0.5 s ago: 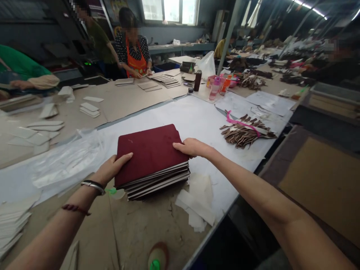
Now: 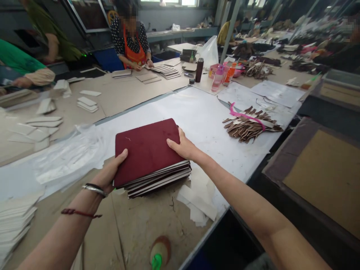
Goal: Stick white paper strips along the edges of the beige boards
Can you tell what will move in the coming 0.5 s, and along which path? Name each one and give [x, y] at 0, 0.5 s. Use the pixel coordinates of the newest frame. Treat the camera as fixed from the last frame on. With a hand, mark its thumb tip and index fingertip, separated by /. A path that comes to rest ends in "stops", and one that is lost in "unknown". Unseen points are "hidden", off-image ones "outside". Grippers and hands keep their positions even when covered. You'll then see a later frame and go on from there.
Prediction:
right hand: [166, 142]/[179, 127] [186, 141]/[171, 149]

